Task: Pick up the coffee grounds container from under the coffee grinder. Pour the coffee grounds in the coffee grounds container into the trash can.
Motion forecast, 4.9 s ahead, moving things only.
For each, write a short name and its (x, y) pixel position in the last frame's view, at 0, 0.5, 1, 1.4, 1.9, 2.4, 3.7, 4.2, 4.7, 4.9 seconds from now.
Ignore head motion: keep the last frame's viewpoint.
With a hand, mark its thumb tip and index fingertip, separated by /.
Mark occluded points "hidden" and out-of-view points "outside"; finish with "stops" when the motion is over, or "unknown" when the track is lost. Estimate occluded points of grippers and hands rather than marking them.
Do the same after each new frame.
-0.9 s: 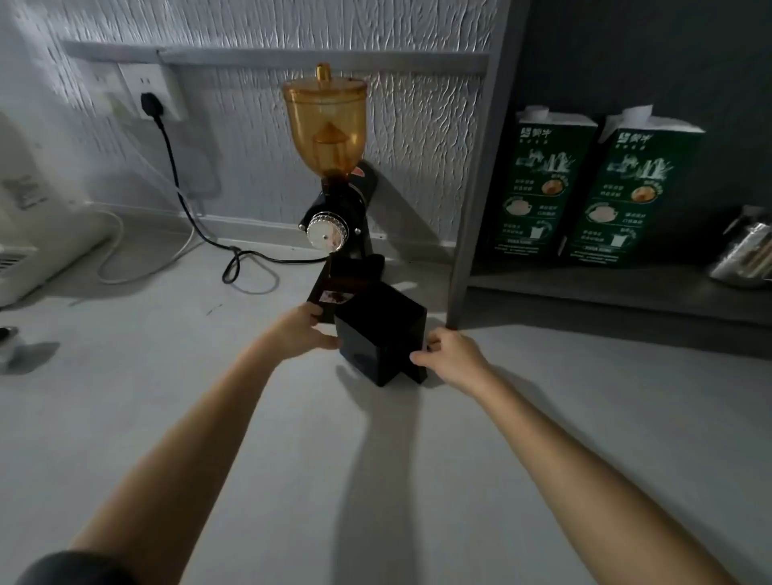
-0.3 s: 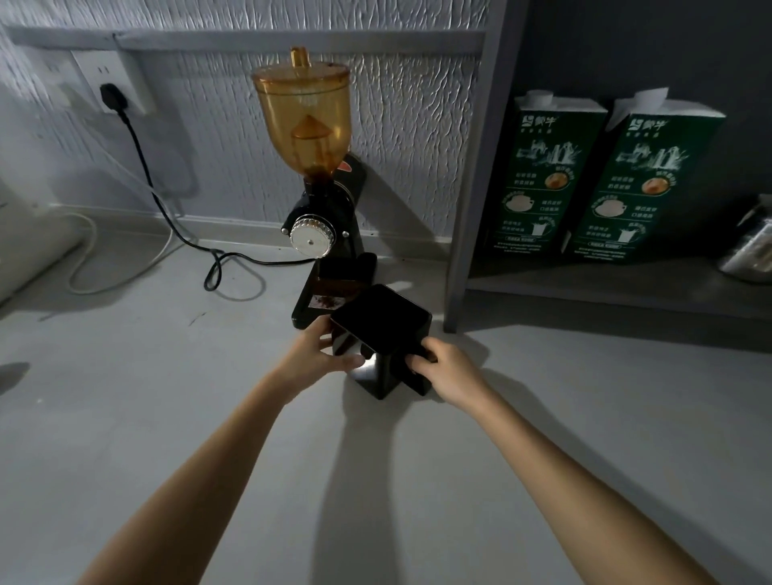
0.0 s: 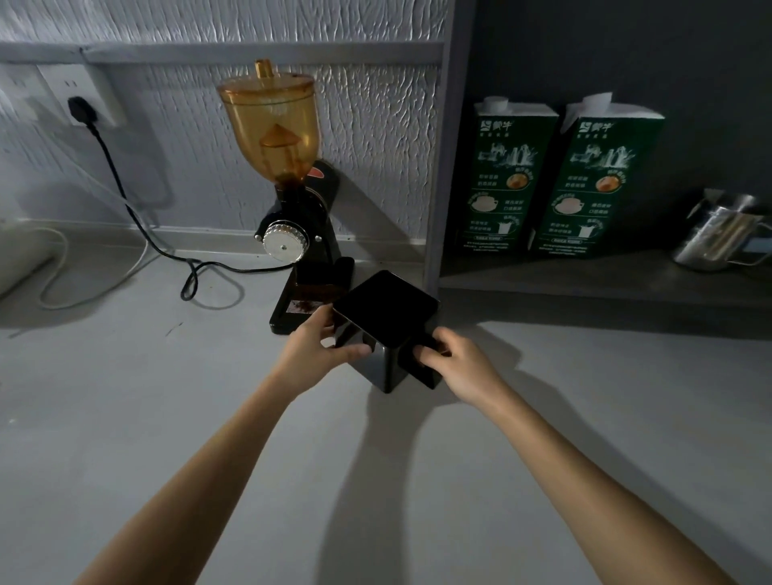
black square coffee grounds container: (386, 328) (547, 335) outside outside outside outside outside outside outside outside
left hand: (369, 350)/(350, 308) (527, 354)/(491, 305) outside/(729, 304) outside outside outside outside stops
right hand: (412, 345)/(418, 358) (582, 353)/(605, 364) outside outside outside outside outside outside outside outside

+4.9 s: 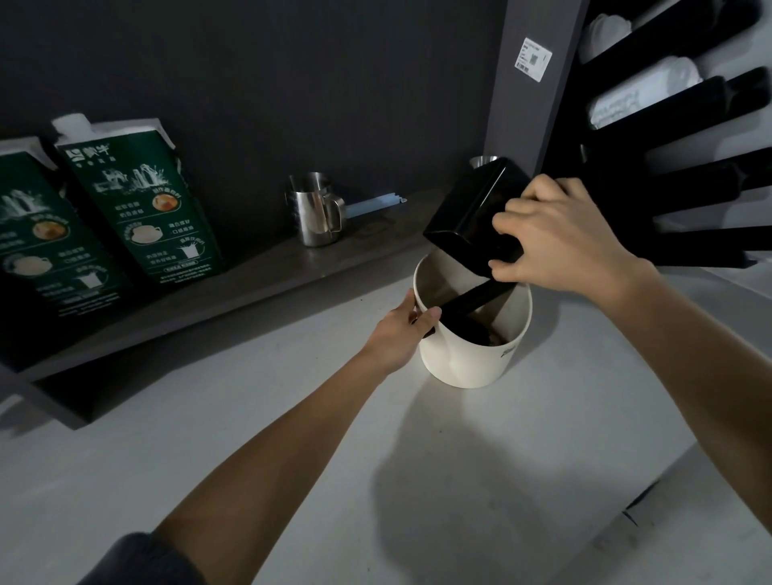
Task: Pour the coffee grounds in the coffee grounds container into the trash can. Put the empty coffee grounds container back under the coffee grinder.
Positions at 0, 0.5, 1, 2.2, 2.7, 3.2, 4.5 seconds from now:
black square coffee grounds container: (478, 218) (471, 224) (469, 228) (397, 221) (237, 278) (26, 338) outside
left hand: (437, 303)/(425, 282) (437, 304)/(426, 282) (437, 304)/(426, 283) (419, 316)/(357, 241) (286, 341)/(192, 250) (23, 414)/outside outside
right hand: (493, 265)/(510, 242) (490, 265)/(508, 244) (498, 276)/(509, 252) (431, 224)/(440, 253) (269, 279)/(277, 304) (106, 342)/(147, 294) outside

